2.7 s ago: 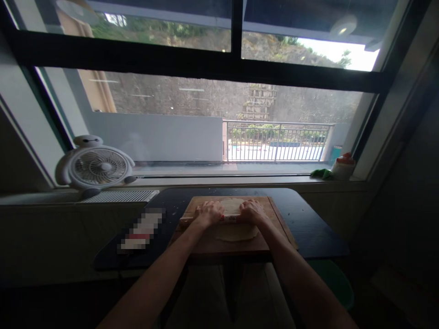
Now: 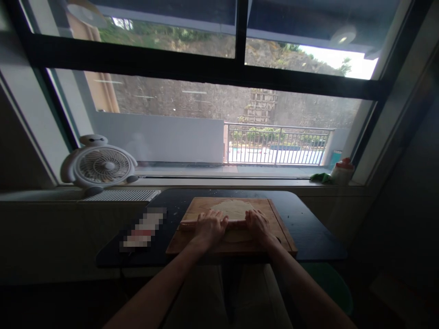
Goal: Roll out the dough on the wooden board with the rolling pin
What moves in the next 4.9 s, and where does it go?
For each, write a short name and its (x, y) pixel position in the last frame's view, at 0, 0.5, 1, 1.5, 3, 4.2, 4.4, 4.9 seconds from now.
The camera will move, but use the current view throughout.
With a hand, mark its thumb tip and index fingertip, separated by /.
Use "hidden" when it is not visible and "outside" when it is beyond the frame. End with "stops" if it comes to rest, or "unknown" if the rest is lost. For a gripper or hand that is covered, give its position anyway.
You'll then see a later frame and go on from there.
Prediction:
left hand: (228, 217)/(225, 216) (227, 225)/(229, 220) (228, 214)/(227, 210) (227, 212)/(223, 206) (229, 213)/(227, 215) (219, 208)/(218, 207) (218, 210)/(217, 208) (218, 211)/(217, 211)
right hand: (248, 212)/(248, 218) (248, 220)/(249, 226) (245, 208)/(246, 214) (245, 206)/(246, 214) (238, 213)/(241, 220) (247, 202)/(249, 208) stops

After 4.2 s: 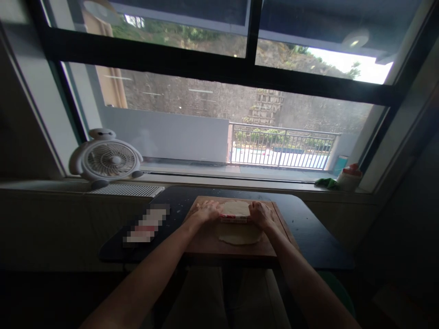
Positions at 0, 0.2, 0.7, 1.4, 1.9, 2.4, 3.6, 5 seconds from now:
wooden rolling pin: (232, 219) (231, 220) (232, 220) (233, 222) (232, 223) (232, 219) (232, 219) (218, 212)
left hand: (223, 208)/(221, 207) (221, 210)/(220, 208) (221, 211)/(220, 211) (221, 212)/(219, 213) (222, 212)/(220, 214) (223, 207)/(220, 207) (225, 214)/(223, 212) (208, 225)/(213, 208)
right hand: (252, 204)/(253, 210) (254, 207)/(253, 213) (253, 207)/(254, 213) (252, 207)/(253, 214) (252, 208)/(252, 215) (251, 204)/(252, 211) (247, 205)/(246, 206) (221, 193)/(221, 189)

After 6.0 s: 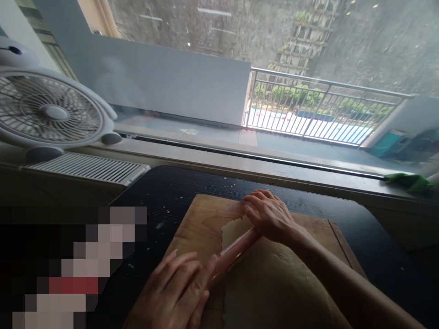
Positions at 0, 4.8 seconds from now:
wooden rolling pin: (228, 258) (282, 238)
left hand: (198, 297)/(213, 266) (301, 205)/(288, 196)

